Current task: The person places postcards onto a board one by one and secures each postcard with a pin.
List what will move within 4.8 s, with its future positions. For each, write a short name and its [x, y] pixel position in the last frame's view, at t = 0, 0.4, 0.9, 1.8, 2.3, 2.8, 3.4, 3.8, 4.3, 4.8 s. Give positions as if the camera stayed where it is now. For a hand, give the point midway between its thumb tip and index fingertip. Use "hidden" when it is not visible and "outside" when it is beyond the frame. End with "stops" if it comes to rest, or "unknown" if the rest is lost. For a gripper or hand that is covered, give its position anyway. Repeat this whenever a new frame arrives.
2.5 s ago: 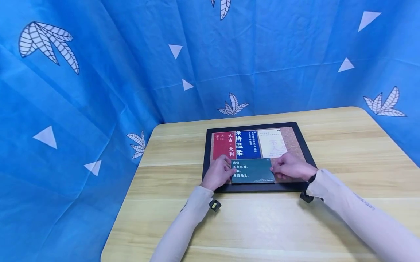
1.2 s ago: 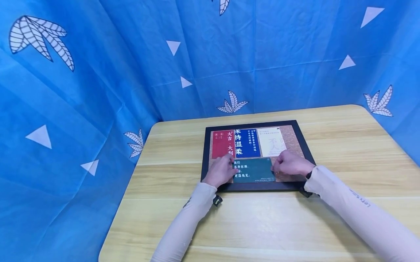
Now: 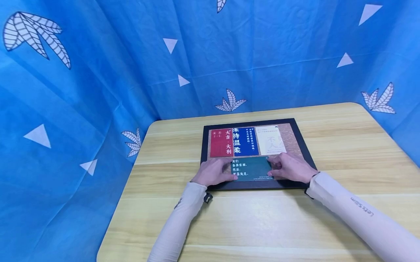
small metal pushpin: hidden hidden hidden [326, 181] [326, 181] [326, 183] [328, 179] [324, 162] [302, 150] [289, 152]
right hand: [266, 169] [266, 169] [267, 172] [300, 155] [323, 167] [325, 185] [328, 179] [323, 163] [303, 152] [288, 152]

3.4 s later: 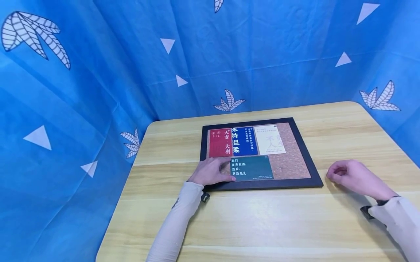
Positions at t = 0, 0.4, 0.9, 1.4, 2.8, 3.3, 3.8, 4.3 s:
small metal pushpin: [327, 177] [323, 160] [301, 149] [288, 150] [269, 152] [266, 155] stops
right hand: [327, 177] [322, 161] [302, 151] [287, 151] [268, 155] stops

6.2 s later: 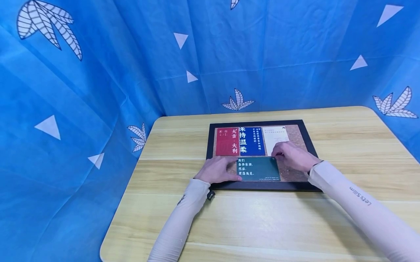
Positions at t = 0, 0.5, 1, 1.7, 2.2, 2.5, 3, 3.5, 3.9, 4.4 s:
right hand: [274, 157] [272, 158] [272, 160] [274, 162] [276, 161] [274, 163] stops

